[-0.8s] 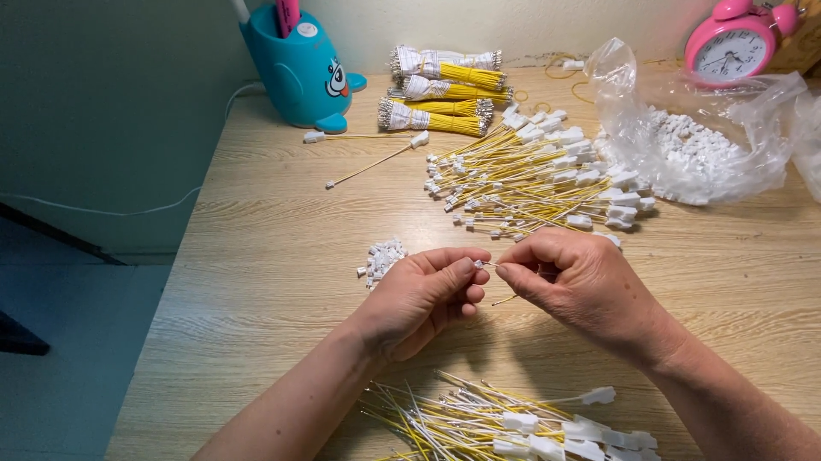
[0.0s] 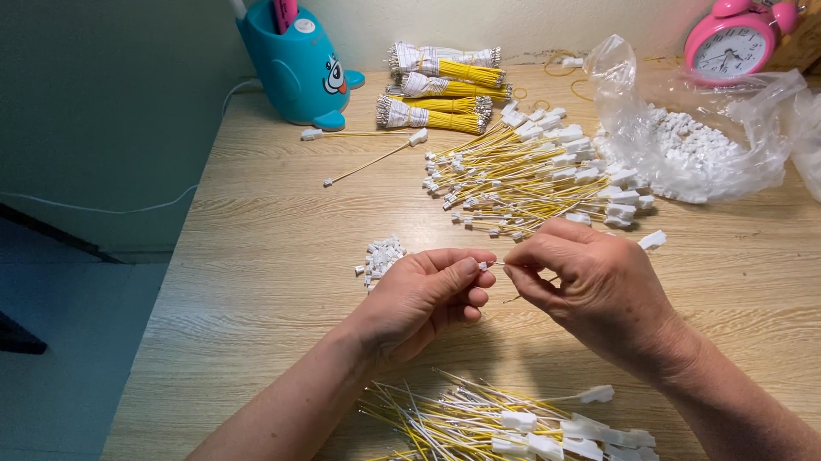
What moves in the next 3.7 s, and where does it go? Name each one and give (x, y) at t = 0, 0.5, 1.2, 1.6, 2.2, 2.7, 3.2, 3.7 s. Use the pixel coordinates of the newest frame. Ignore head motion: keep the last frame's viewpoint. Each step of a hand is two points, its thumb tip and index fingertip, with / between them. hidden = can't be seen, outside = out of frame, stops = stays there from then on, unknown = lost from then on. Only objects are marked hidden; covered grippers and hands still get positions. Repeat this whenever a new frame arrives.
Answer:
yellow and white wire pair with white plug: (564, 270) (577, 265) (583, 264) stops
small white connector housing: (482, 265) (487, 269) (485, 268) (488, 269) (487, 265) (490, 268) (492, 269) (497, 273)
left hand: (477, 266)/(494, 261) (479, 267)/(499, 266) (477, 266)/(477, 249) stops

